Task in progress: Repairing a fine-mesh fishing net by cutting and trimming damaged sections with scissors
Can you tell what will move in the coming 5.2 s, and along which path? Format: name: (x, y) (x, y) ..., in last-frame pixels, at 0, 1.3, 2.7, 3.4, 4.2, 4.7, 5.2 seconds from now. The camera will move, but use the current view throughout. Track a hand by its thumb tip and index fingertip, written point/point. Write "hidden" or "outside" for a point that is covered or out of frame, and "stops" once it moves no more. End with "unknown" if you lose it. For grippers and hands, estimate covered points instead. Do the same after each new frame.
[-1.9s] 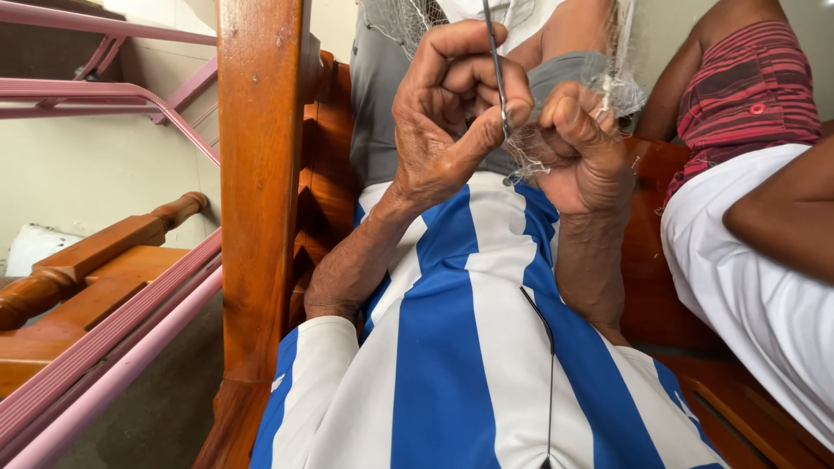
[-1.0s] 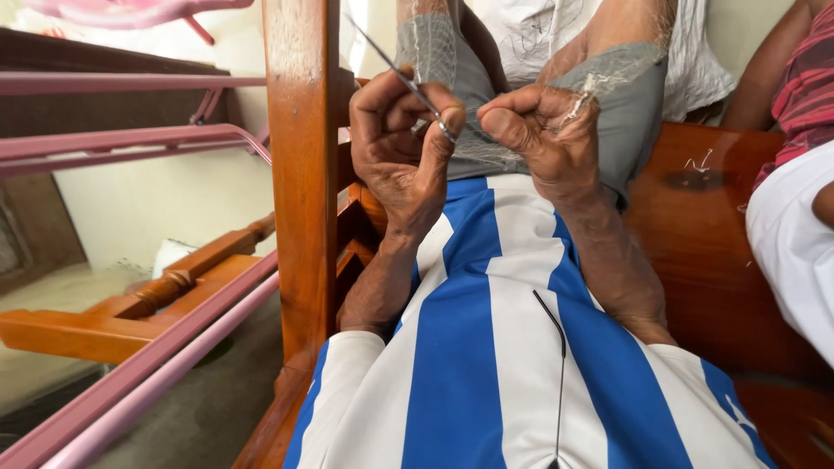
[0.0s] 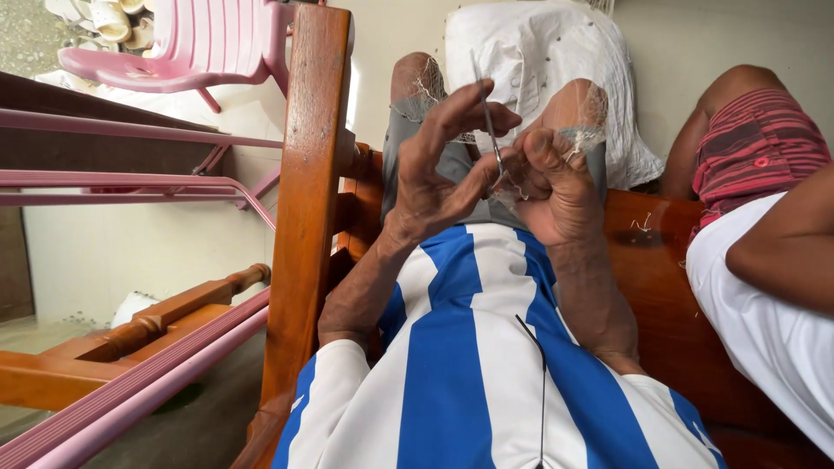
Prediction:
metal scissors: (489, 120) (460, 83) (490, 88) (497, 97) (473, 104) (496, 178) (498, 173)
white fine-mesh fishing net: (511, 186) (507, 157) (524, 150) (517, 164) (507, 160) (492, 151) (489, 152)
left hand: (502, 155)/(480, 85) (493, 125)/(466, 85) (517, 119)/(490, 83) (523, 131)/(500, 86) (506, 140)/(474, 84) (503, 213)/(493, 166) (486, 208)/(496, 165)
right hand: (533, 139)/(528, 157) (543, 128)/(515, 131) (555, 125)/(541, 130) (527, 137)/(525, 138) (535, 133)/(545, 156) (534, 142)/(528, 144) (526, 147)/(521, 150)

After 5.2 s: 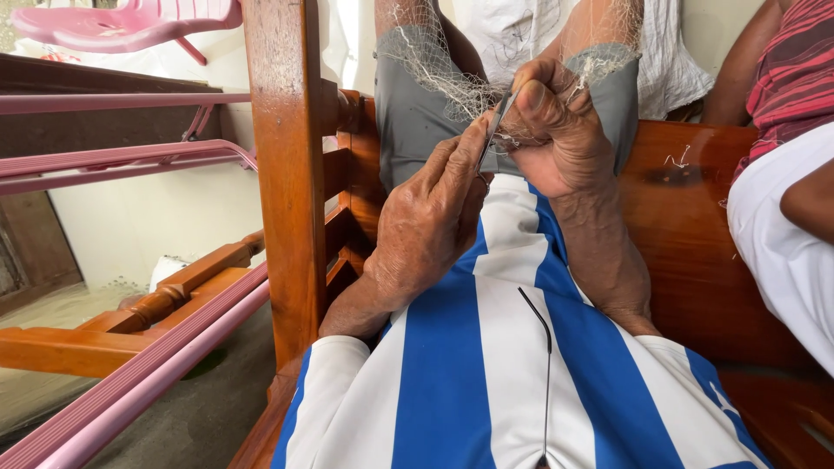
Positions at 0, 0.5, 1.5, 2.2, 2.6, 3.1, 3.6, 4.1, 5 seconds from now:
metal scissors: (493, 128) (488, 118) (491, 55) (478, 45) (470, 38) (461, 44) (467, 59) (480, 63) (436, 101)
white fine-mesh fishing net: (482, 100) (477, 100) (509, 117) (508, 110) (500, 94) (500, 107) (510, 91) (515, 91) (498, 93)
left hand: (482, 169)/(488, 119) (463, 164)/(480, 121) (494, 98)/(491, 16) (488, 85)/(476, 9) (490, 72)/(472, 2) (486, 76)/(455, 32) (500, 99)/(463, 45) (505, 110)/(471, 40) (473, 153)/(436, 75)
right hand: (527, 91)/(521, 95) (527, 87)/(524, 92) (537, 88)/(530, 95) (542, 75)/(537, 82) (504, 108)/(506, 73) (532, 83)/(525, 90) (551, 71)/(541, 73) (535, 89)/(539, 86) (548, 82)/(537, 80)

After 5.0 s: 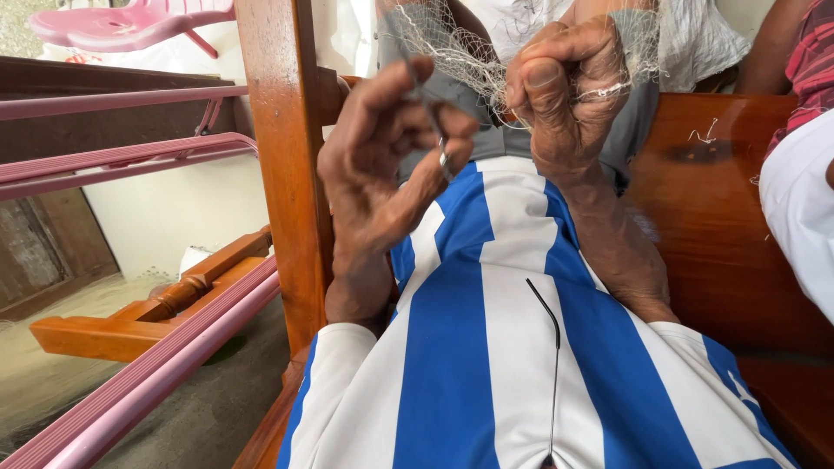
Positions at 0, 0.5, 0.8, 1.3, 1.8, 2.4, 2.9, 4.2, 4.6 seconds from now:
metal scissors: (422, 94) (483, 182) (487, 189) (486, 187) (472, 183) (417, 110) (507, 164) (469, 69) (454, 56)
white fine-mesh fishing net: (490, 81) (480, 87) (481, 93) (481, 96) (480, 98) (488, 98) (485, 95) (510, 108) (509, 111)
left hand: (463, 146)/(420, 66) (473, 252)/(500, 193) (467, 254)/(500, 197) (473, 248)/(499, 192) (478, 201)/(489, 150) (462, 162)/(423, 94) (500, 218)/(504, 158) (504, 124)/(467, 46) (484, 90)/(452, 25)
right hand: (542, 67)/(533, 64) (537, 89)/(530, 81) (531, 92)/(524, 90) (527, 103)/(521, 97) (515, 112)/(517, 106) (565, 90)/(558, 84) (556, 81)/(550, 76) (578, 61)/(564, 64) (571, 58)/(560, 60)

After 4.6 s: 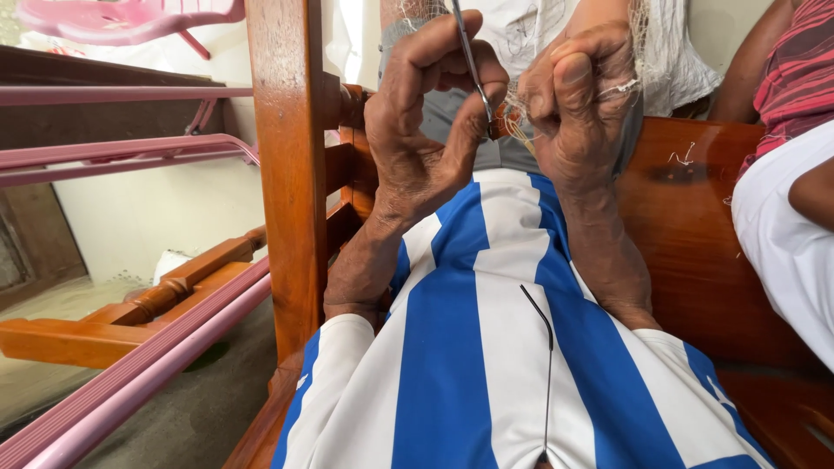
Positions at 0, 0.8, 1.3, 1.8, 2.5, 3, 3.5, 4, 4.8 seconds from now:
metal scissors: (468, 52) (412, 18) (408, 24) (422, 39) (413, 75) (483, 29) (477, 21) (437, 28) (453, 139)
white fine-mesh fishing net: (515, 109) (475, 84) (481, 77) (489, 76) (484, 84) (488, 81) (484, 72) (480, 58) (480, 69)
left hand: (494, 87)/(469, 22) (451, 58)/(415, 2) (445, 53)/(409, 8) (457, 73)/(420, 17) (453, 101)/(404, 35) (488, 26)/(477, 2) (483, 38)/outside (460, 40)/(430, 14) (472, 180)/(460, 105)
right hand: (574, 63)/(562, 66) (475, 107)/(485, 29) (499, 59)/(496, 55) (520, 45)/(514, 47) (516, 69)/(518, 62) (497, 63)/(501, 62) (485, 62)/(483, 47) (495, 59)/(494, 70) (510, 68)/(510, 69)

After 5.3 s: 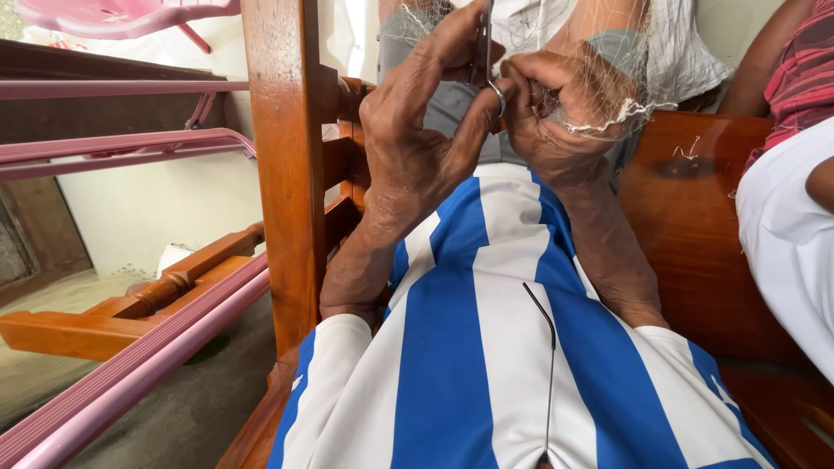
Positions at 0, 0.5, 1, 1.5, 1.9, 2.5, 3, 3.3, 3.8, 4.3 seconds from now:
metal scissors: (486, 46) (460, 37) (461, 42) (471, 52) (448, 60) (511, 113) (531, 90) (523, 90) (512, 91) (529, 126)
white fine-mesh fishing net: (511, 72) (501, 74) (499, 77) (506, 81) (493, 72) (509, 80) (544, 109) (534, 111) (518, 81) (513, 89)
left hand: (506, 81)/(471, 12) (480, 69)/(463, 13) (480, 74)/(462, 19) (491, 77)/(478, 30) (469, 101)/(452, 43) (460, 153)/(498, 82) (446, 110)/(522, 64) (429, 110)/(516, 60) (421, 108)/(498, 61) (418, 127)/(487, 119)
right hand: (514, 74)/(517, 59) (500, 77)/(505, 68) (513, 73)/(508, 73) (517, 79)/(511, 84) (530, 81)/(518, 95) (571, 110)/(567, 107) (588, 95)/(587, 96) (579, 96)/(565, 100) stops

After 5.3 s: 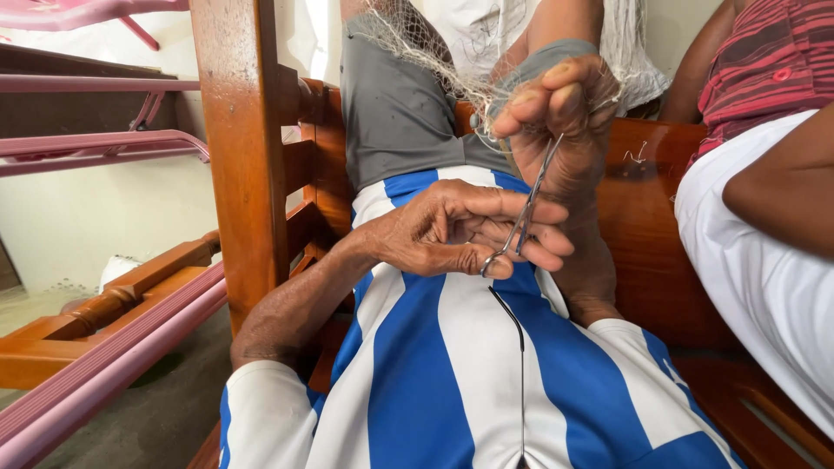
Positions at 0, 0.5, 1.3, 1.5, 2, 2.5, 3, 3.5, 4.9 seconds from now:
metal scissors: (528, 208) (509, 220) (484, 195) (486, 193) (505, 183) (469, 190) (474, 186) (476, 182) (473, 163)
white fine-mesh fishing net: (480, 96) (483, 105) (462, 109) (464, 112) (467, 122) (472, 118) (472, 120) (470, 121) (468, 110)
left hand: (503, 265)/(562, 213) (496, 268)/(520, 197) (454, 246)/(509, 194) (457, 241)/(508, 187) (481, 232)/(501, 178) (430, 248)/(489, 180) (440, 239)/(497, 179) (447, 234)/(502, 179) (442, 196)/(497, 145)
right hand: (565, 91)/(549, 85) (569, 114)/(556, 103) (535, 122)/(518, 118) (534, 121)/(517, 116) (545, 139)/(532, 124) (547, 110)/(528, 118) (532, 122)/(512, 130) (530, 126)/(510, 131) (519, 118)/(504, 119)

